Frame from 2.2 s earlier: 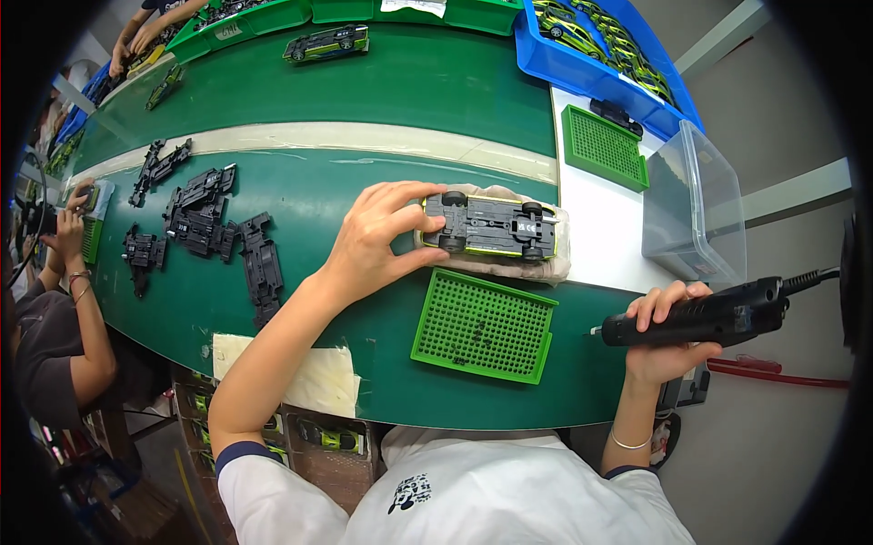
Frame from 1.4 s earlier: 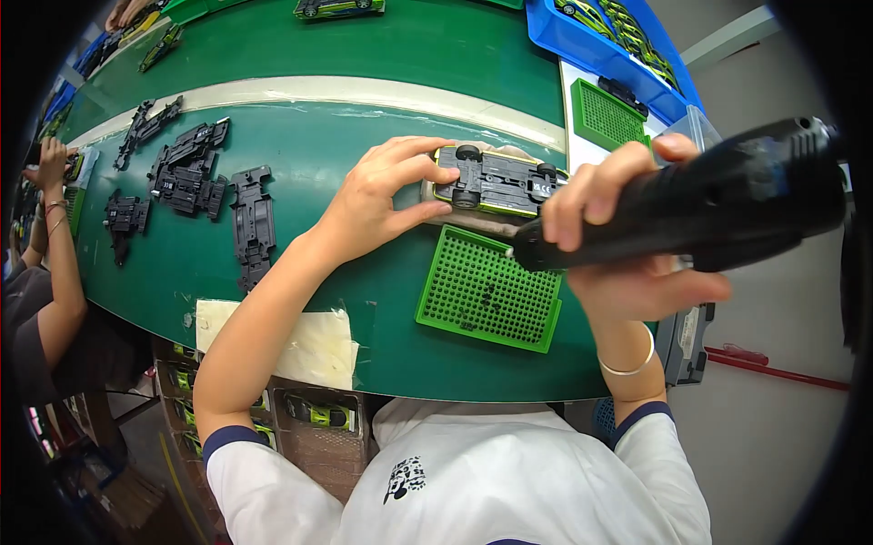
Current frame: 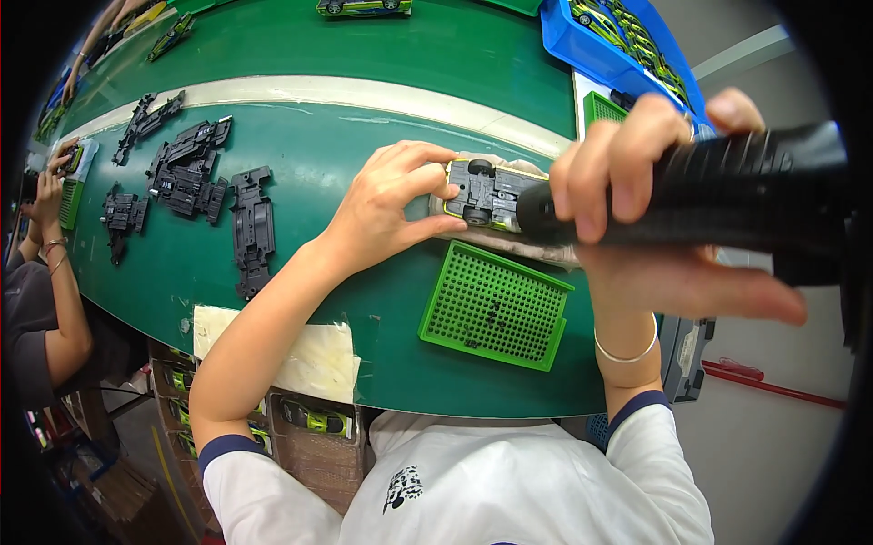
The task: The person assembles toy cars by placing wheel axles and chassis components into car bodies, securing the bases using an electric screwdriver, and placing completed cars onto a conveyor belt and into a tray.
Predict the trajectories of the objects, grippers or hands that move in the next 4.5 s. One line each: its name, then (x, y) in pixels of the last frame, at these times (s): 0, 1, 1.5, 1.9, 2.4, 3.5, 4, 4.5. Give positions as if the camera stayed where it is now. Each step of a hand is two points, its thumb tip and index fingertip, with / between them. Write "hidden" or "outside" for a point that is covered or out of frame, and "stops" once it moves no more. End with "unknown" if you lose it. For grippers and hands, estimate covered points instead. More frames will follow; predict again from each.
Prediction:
black electric screwdriver: (689, 202) (591, 63) (660, 227) (643, 228) (744, 248) (737, 161) (791, 187) (772, 162)
lime green toy car: (505, 198) (500, 213) (504, 192) (501, 193) (524, 204) (524, 204) (572, 185) (231, 60)
left hand: (454, 223)/(436, 197) (457, 231)/(446, 201) (459, 220)/(444, 190) (454, 222)/(442, 195) (494, 233)/(503, 186) (512, 240)/(530, 175) (546, 225)/(557, 122) (222, 78)/(249, 41)
right hand: (789, 374)/(731, 73) (676, 150)/(488, 66) (708, 356)/(588, 188) (689, 351)/(558, 200) (779, 368)/(745, 180) (736, 247)/(645, 136) unknown

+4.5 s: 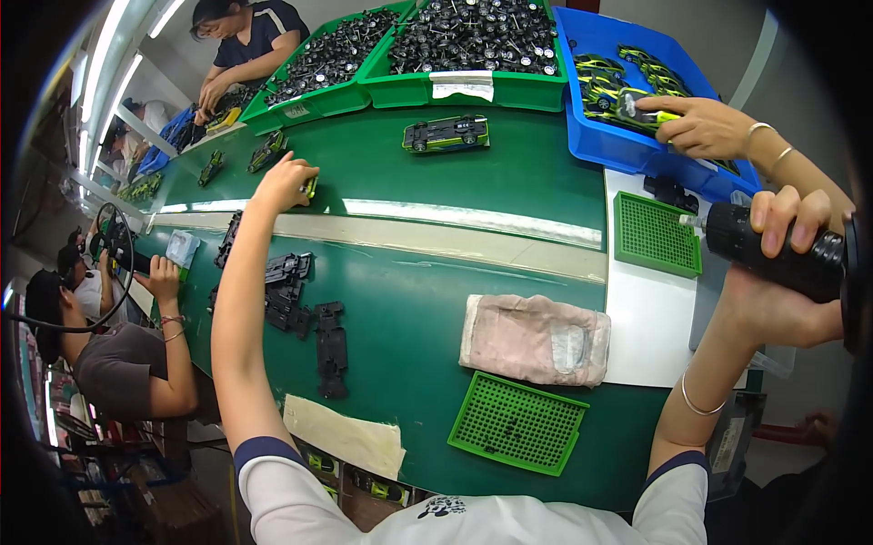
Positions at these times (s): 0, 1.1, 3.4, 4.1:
black electric screwdriver: (777, 253) (789, 291) hidden hidden
lime green toy car: (306, 188) (339, 183) hidden hidden
lime green toy car: (446, 134) (446, 134) (446, 134) (495, 137)
left hand: (301, 204)/(318, 171) (318, 205)/(331, 164) (238, 456)/(221, 461) (477, 163)/(474, 134)

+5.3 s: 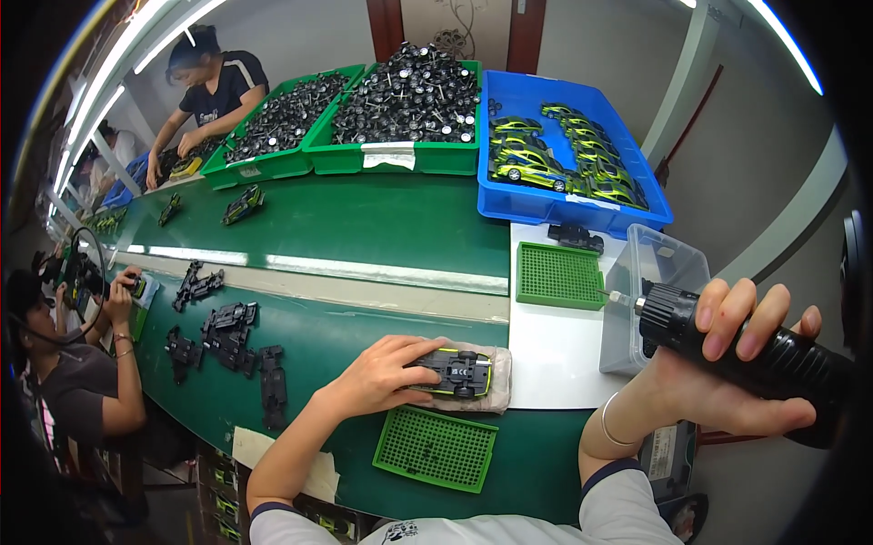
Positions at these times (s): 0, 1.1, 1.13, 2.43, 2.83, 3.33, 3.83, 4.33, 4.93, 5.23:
black electric screwdriver: (747, 349) (676, 273) (673, 274) (649, 253) (645, 250) (585, 335) (448, 382) (452, 380) (490, 383) (468, 362)
left hand: (428, 398)/(434, 377) (415, 391)/(419, 353) (413, 391)/(418, 353) (403, 388)/(404, 349) (406, 386)/(407, 345) (402, 404)/(403, 317) (406, 393)/(405, 311) (412, 397)/(414, 319) (420, 421)/(418, 391) (428, 415)/(421, 408)
right hand: (795, 443)/(802, 305) (767, 337)/(715, 232) (763, 335)/(712, 228) (730, 337)/(691, 230) (726, 328)/(678, 212) (679, 430)/(580, 280) (470, 453)/(411, 354) (462, 450)/(413, 358) (561, 468)/(450, 345) unknown

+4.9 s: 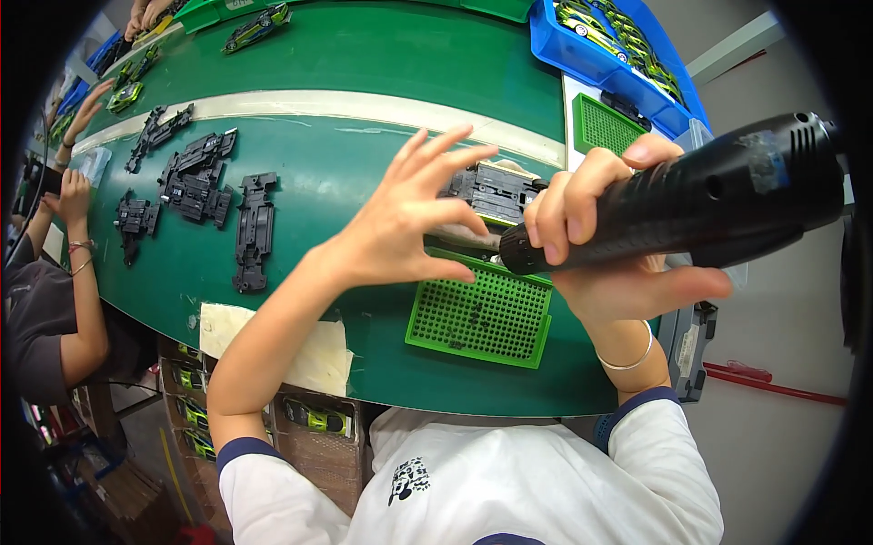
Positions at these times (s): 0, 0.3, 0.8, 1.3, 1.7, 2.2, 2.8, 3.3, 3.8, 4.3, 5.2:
black electric screwdriver: (682, 202) (670, 165) (638, 99) (594, 34) (528, 21) (543, 22) (539, 32) (612, 213) (603, 203) (641, 207) (685, 129)
lime green toy car: (494, 193) (494, 193) (494, 193) (486, 206) (481, 207) (490, 208) (492, 210) (488, 187) (489, 186) (488, 189) (500, 213)
left hand: (466, 277)/(471, 234) (477, 269)/(474, 257) (472, 262)/(469, 256) (434, 222)/(426, 193) (439, 220)/(425, 193) (440, 217)/(431, 192) (441, 218)/(432, 194) (444, 211)/(434, 185) (443, 211)/(433, 184) (437, 216)/(425, 187) (509, 245)/(523, 198)

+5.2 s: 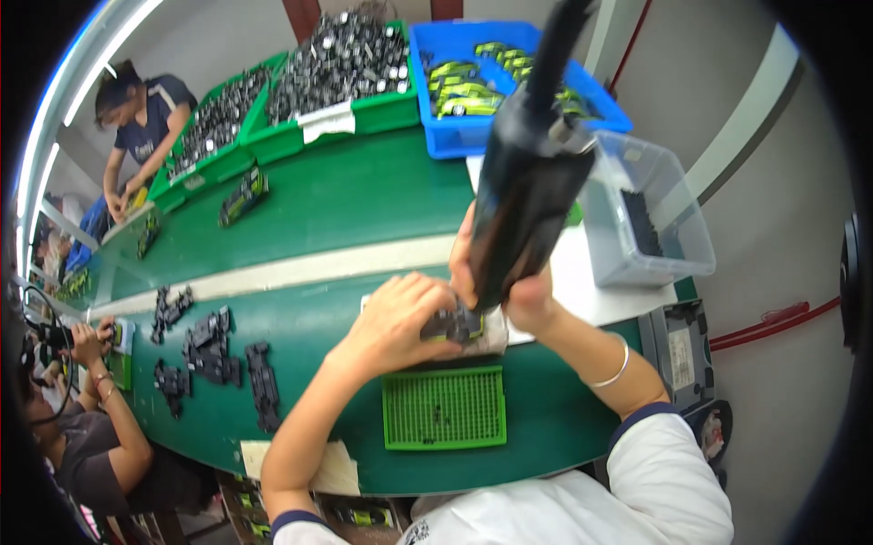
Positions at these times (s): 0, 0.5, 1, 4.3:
black electric screwdriver: (521, 198) (497, 200) (515, 218) hidden
lime green toy car: (439, 322) (436, 322) (435, 319) (197, 256)
left hand: (453, 347)/(447, 307) (447, 346)/(443, 308) (446, 343)/(439, 307) (194, 268)/(199, 241)
right hand: (532, 296)/(459, 222) (519, 288)/(449, 226) (523, 277)/(460, 257) unknown

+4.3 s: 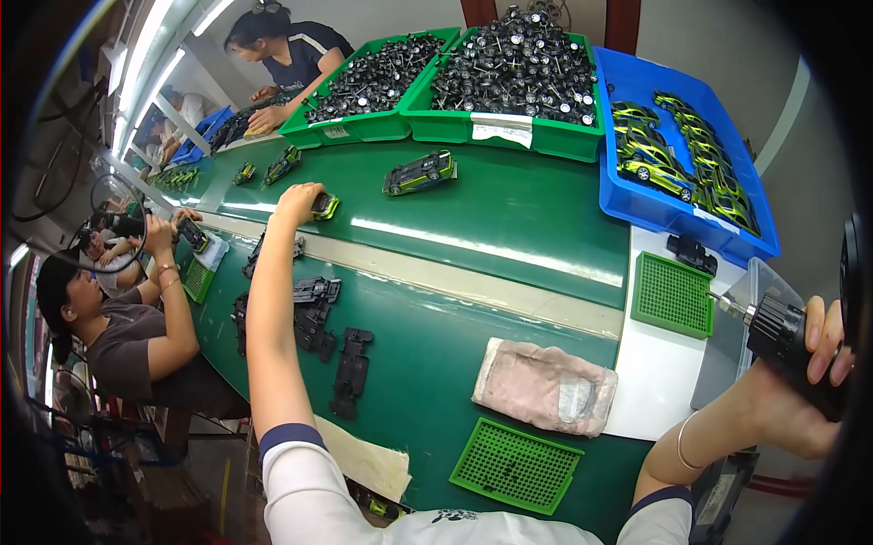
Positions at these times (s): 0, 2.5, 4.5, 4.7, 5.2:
black electric screwdriver: hidden (811, 330) (593, 442) (585, 443) (604, 453)
lime green toy car: (420, 173) (420, 173) (518, 387) stops
left hand: (313, 216)/(326, 192) (264, 387)/(253, 380) (503, 385)/(501, 353) (503, 383)/(499, 355) (501, 381)/(492, 361)

